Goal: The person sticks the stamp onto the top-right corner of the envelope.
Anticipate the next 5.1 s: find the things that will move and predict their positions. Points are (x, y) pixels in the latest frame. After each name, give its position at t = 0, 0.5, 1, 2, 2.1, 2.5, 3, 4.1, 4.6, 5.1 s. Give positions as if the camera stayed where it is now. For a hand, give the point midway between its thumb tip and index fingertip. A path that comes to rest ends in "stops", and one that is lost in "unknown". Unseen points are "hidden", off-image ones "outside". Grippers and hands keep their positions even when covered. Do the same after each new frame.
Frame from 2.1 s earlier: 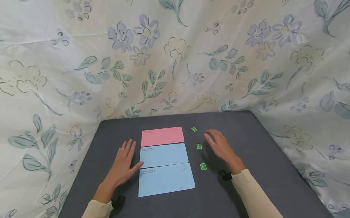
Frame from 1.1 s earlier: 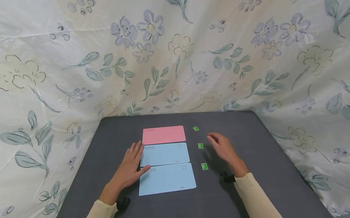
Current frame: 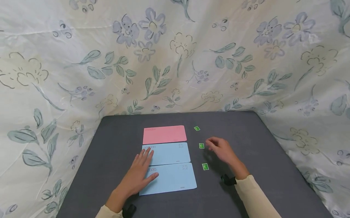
right hand: (207, 143) (208, 146) (209, 148) (207, 154) (207, 155) (207, 157) (208, 160) stops

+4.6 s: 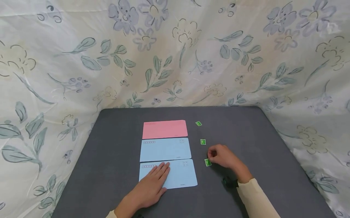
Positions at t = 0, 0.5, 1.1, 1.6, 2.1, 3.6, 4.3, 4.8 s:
green postage stamp: (208, 162) (208, 162) (207, 162) (207, 161) (207, 161) (203, 159) (200, 159) (199, 159)
right hand: (212, 159) (211, 159) (210, 159) (210, 158) (209, 159) (206, 157) (204, 156) (202, 156)

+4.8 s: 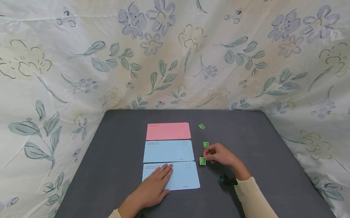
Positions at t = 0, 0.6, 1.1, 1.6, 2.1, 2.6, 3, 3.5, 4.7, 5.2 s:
green postage stamp: (202, 161) (201, 162) (200, 161) (199, 161) (198, 162) (196, 163) (195, 163) (192, 163) (189, 163) (187, 163)
right hand: (206, 159) (205, 159) (203, 159) (202, 159) (200, 160) (199, 160) (197, 160) (195, 161) (191, 160) (190, 160)

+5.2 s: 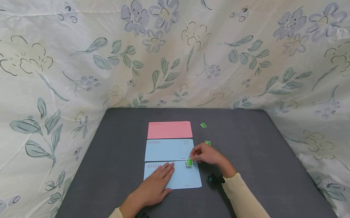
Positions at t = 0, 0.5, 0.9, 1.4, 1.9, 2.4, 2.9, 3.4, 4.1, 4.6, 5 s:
left hand: (174, 180) (174, 180) (176, 179) (179, 177) (181, 176) stops

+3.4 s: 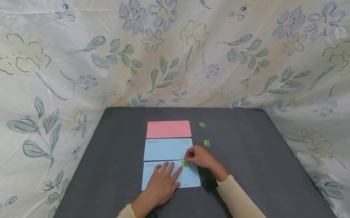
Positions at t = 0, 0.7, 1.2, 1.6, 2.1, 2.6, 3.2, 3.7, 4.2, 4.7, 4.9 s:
left hand: (183, 177) (183, 177) (183, 178) (183, 177) (180, 176) (179, 170) (179, 161) (177, 158) stops

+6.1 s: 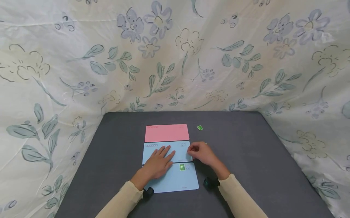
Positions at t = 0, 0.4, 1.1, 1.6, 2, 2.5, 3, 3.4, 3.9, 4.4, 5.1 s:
right hand: (189, 153) (191, 150) (195, 147) (197, 146) (200, 145) (202, 144) (205, 142) (206, 141) (208, 141) (211, 140) (212, 139)

